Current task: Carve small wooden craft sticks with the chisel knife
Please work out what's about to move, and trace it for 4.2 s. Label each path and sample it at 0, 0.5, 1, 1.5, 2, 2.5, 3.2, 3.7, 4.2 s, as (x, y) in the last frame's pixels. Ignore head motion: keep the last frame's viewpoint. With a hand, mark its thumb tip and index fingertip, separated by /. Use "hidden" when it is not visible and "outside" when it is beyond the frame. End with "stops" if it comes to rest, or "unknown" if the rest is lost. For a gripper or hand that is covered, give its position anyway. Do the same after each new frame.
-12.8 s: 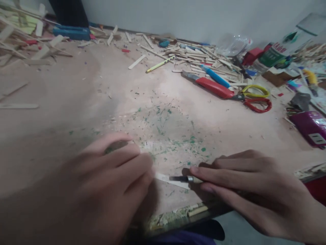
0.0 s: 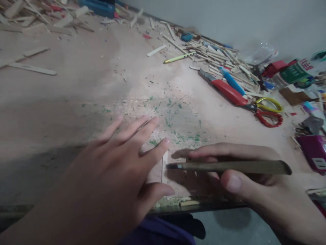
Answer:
chisel knife with wooden handle: (219, 167) (198, 168) (186, 169) (186, 168) (186, 169) (186, 169) (185, 170) (187, 166) (186, 166)
left hand: (169, 171)/(166, 144) (179, 178)/(179, 149) (172, 178)/(169, 145) (167, 174)/(167, 144) (166, 177)/(170, 146) (163, 171)/(165, 145) (168, 171)/(165, 145) (164, 175)/(166, 144) (165, 176)/(170, 143)

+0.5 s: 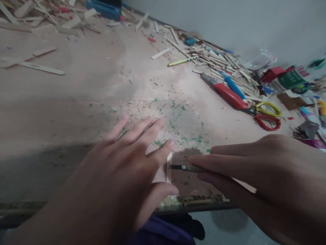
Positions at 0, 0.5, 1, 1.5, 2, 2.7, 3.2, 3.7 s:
chisel knife with wooden handle: (203, 168) (190, 169) (190, 169) (190, 170) (190, 169) (189, 170) (191, 167) (190, 166)
left hand: (182, 179)/(183, 150) (176, 178)/(173, 146) (171, 174)/(170, 145) (170, 177)/(173, 146) (168, 171)/(169, 146) (172, 171)/(169, 145) (167, 176)/(169, 145) (168, 177)/(173, 144)

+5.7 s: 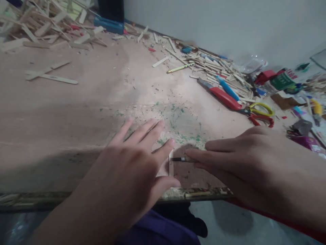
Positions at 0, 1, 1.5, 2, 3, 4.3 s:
left hand: (174, 172)/(172, 143) (176, 170)/(172, 143) (164, 160)/(168, 146) (166, 160)/(170, 145) (171, 166)/(171, 146) (171, 164)/(172, 143)
right hand: (201, 158)/(181, 164) (193, 160)/(176, 159) (192, 161)/(173, 158) (196, 163)/(181, 159) (196, 163)/(180, 156) (196, 163)/(182, 154)

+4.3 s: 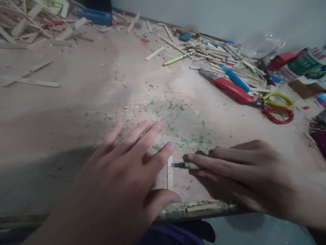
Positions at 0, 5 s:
chisel knife with wooden handle: (192, 166) (198, 156)
right hand: (199, 172)/(182, 161) (212, 161)/(189, 139)

